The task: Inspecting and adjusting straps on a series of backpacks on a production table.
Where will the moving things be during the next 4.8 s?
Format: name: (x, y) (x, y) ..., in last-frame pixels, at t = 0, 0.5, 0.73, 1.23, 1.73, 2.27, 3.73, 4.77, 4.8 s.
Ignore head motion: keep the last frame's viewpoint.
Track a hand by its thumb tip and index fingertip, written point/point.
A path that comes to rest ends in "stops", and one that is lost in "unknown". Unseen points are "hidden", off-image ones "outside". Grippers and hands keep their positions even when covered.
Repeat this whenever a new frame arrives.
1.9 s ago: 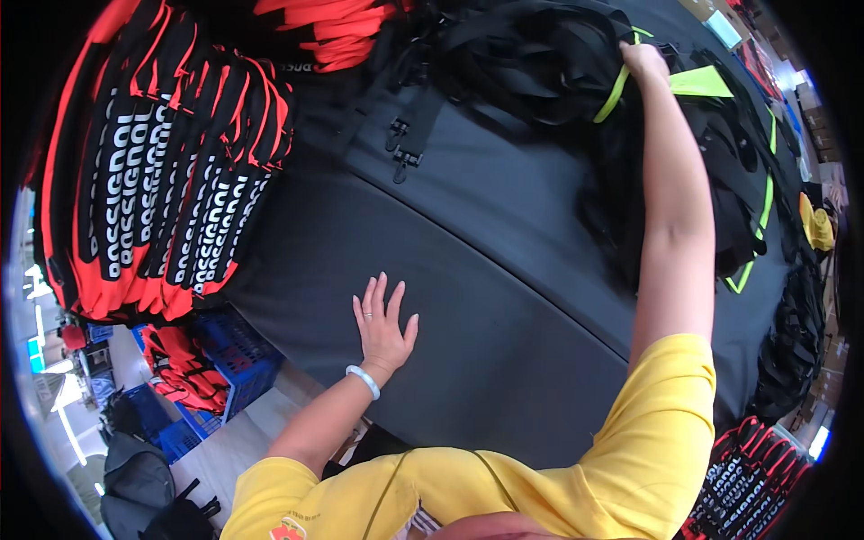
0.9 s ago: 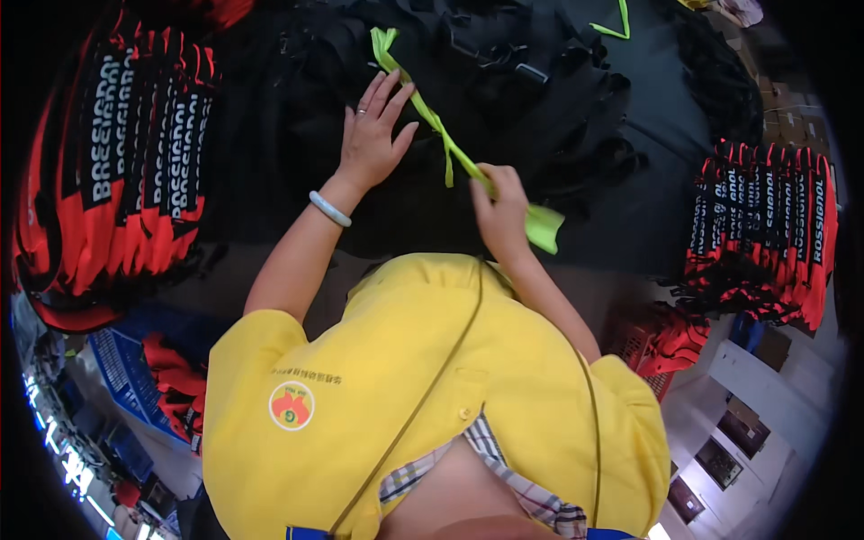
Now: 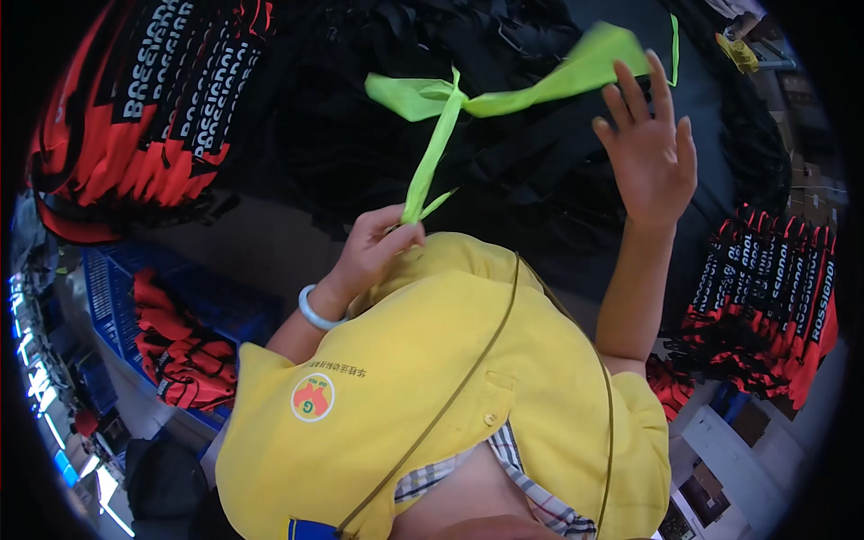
neon green fabric tie: (456, 103) (455, 140) (362, 181) (273, 269) (695, 222) (702, 270) (685, 204) stops
bundle of black straps: (452, 121) (463, 145) (462, 106) (444, 102) stops
left hand: (419, 234)/(426, 234) (275, 217)/(293, 218) (148, 290)/(155, 287) unknown
right hand: (688, 118)/(643, 62) (542, 184)/(519, 192) (488, 92)/(471, 103) (381, 189)/(384, 146) (648, 321)/(637, 323) (613, 360)/(607, 356) (540, 225)/(535, 207) (502, 53)/(500, 71) (498, 36)/(499, 57)

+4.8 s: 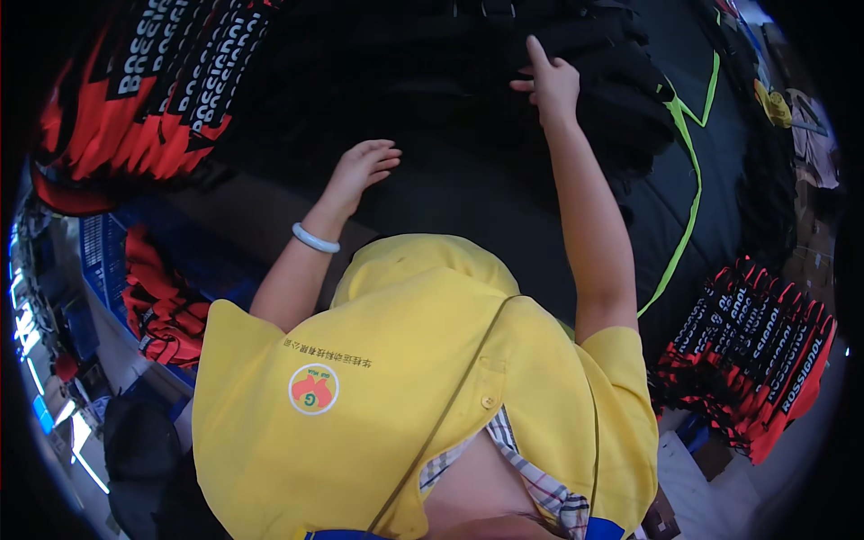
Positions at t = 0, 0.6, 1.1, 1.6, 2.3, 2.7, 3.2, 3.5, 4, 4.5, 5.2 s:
black strap with buckle: hidden (540, 221) (512, 245) (509, 246) (498, 264) (494, 260) (492, 257) (481, 250) (485, 256) (501, 257) (496, 261)
black thread snips: hidden hidden hidden hidden hidden hidden hidden hidden hidden (588, 316) (557, 269)
left hand: (383, 145)/(391, 143) (513, 197)/(536, 181) (506, 267)/(515, 231) (491, 259)/(495, 226) (494, 280)/(500, 250) (493, 273)/(492, 243) (493, 268)/(488, 235) (487, 258)/(480, 228) (486, 247)/(490, 234) (511, 267)/(505, 241) (516, 270)/(519, 251)
right hand: (530, 46)/(527, 67) (600, 234)/(596, 218) (577, 253)/(561, 253) (555, 231)/(542, 230) (514, 253)/(511, 257) (519, 247)/(509, 249) (545, 245)/(545, 246) (541, 274)/(532, 275) (507, 304)/(518, 309) (574, 318)/(581, 306) (534, 254)/(534, 254)

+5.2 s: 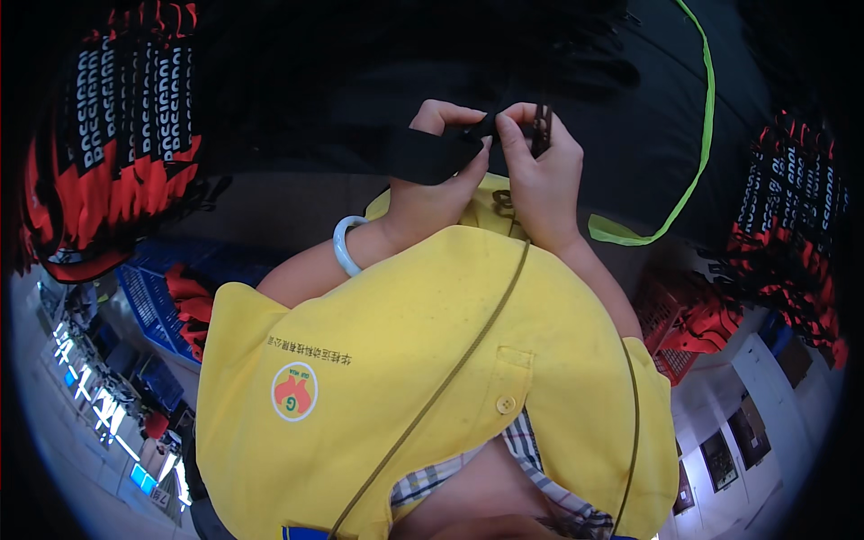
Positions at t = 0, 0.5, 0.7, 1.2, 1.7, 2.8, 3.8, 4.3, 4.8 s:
black strap with buckle: (459, 142) (472, 131) (465, 133) (463, 150) (457, 160) (455, 158) (446, 147) (456, 142) (459, 146)
black thread snips: (543, 130) (577, 136) (539, 131) (512, 146) (523, 156) (517, 145) (504, 141) (507, 124) (508, 108)
left hand: (488, 145)/(477, 118) (469, 122)/(456, 106) (460, 123)/(447, 107) (454, 138)/(448, 125) (446, 148)/(438, 134) (441, 146)/(439, 137) (412, 124)/(428, 128) (444, 115)/(459, 134) (450, 167)/(482, 149)
right hand: (504, 119)/(506, 121) (543, 126)/(536, 125) (536, 127)/(533, 126) (501, 152)/(519, 140) (509, 162)/(524, 148) (505, 148)/(515, 134) (476, 155)/(480, 122) (468, 133)/(475, 138) (467, 108)/(478, 138)

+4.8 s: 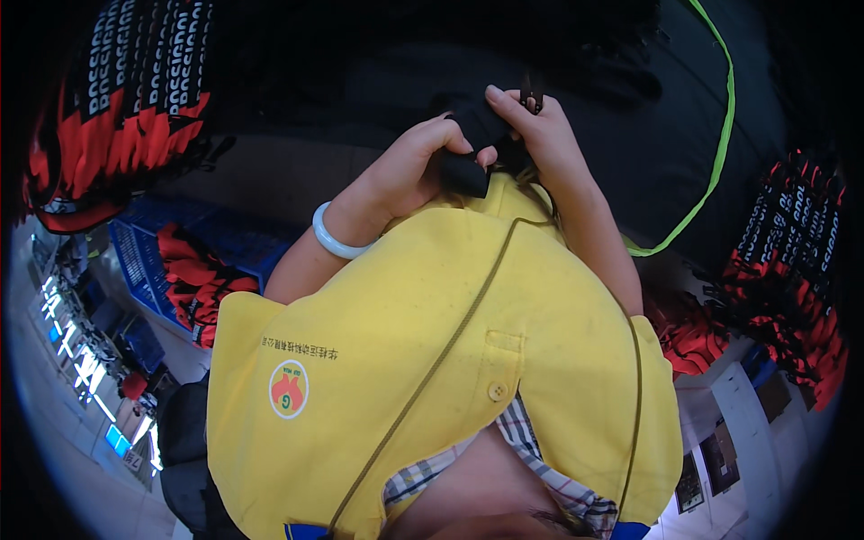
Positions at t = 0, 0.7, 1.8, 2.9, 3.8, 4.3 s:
black strap with buckle: (477, 128) (511, 129) (473, 105) (406, 117) (427, 137) (728, 231)
left hand: (465, 146)/(499, 134) (480, 110)/(507, 120) (257, 105)/(273, 78) (365, 101)/(389, 111) (162, 156)/(171, 154) (367, 62)/(368, 74)
right hand: (489, 91)/(496, 123) (593, 191)/(611, 107) (674, 119)/(683, 106) (441, 75)/(413, 115) (605, 175)/(599, 156) (758, 263)/(758, 252)

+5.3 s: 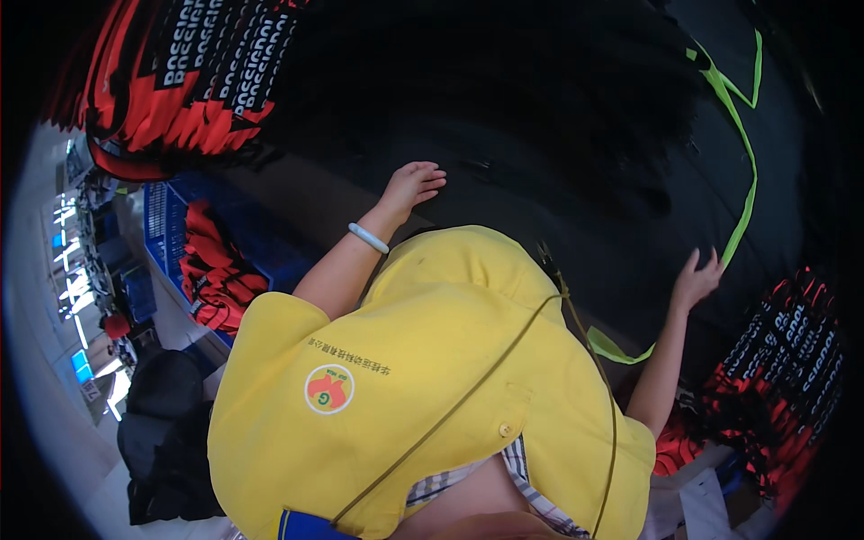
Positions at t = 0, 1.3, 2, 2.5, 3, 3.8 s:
black strap with buckle: hidden (546, 214) (487, 187) (491, 204) (511, 206) (506, 203)
left hand: (429, 165)/(435, 166) (486, 170)/(497, 164) (339, 103)/(365, 71) (273, 140)/(308, 104) (290, 152)/(316, 121) (317, 129)/(325, 136)
right hand: (700, 245)/(715, 246) (567, 265)/(596, 250) (620, 280)/(625, 266) (675, 316)/(680, 306) (683, 335)/(689, 318) (672, 359)/(672, 352)

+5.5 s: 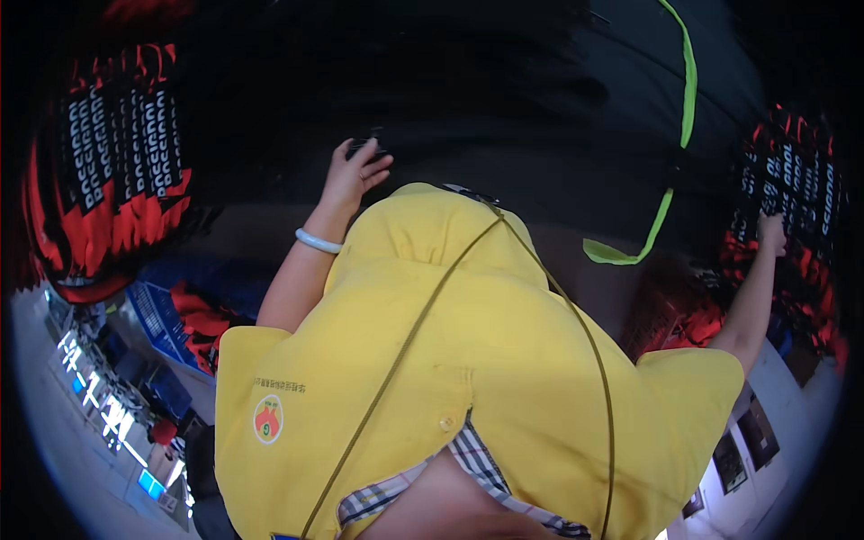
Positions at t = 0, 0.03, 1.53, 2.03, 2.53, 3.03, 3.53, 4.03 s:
black strap with buckle: hidden hidden (345, 153) (303, 197) (359, 198) (369, 177) (410, 162) (437, 166)
left hand: (365, 142)/(355, 139) (375, 147)/(362, 143) (227, 173)/(269, 144) (191, 223)/(230, 227) (248, 204)/(266, 213) (206, 176)/(214, 156) (229, 169)/(242, 144) (235, 180)/(251, 150)
right hand: (757, 208)/(770, 209) (753, 195)/(767, 196) (443, 126)/(421, 111) (378, 157)/(362, 148) (461, 170)/(453, 161) (513, 179)/(509, 155) (628, 208)/(610, 226) (625, 209)/(612, 234)

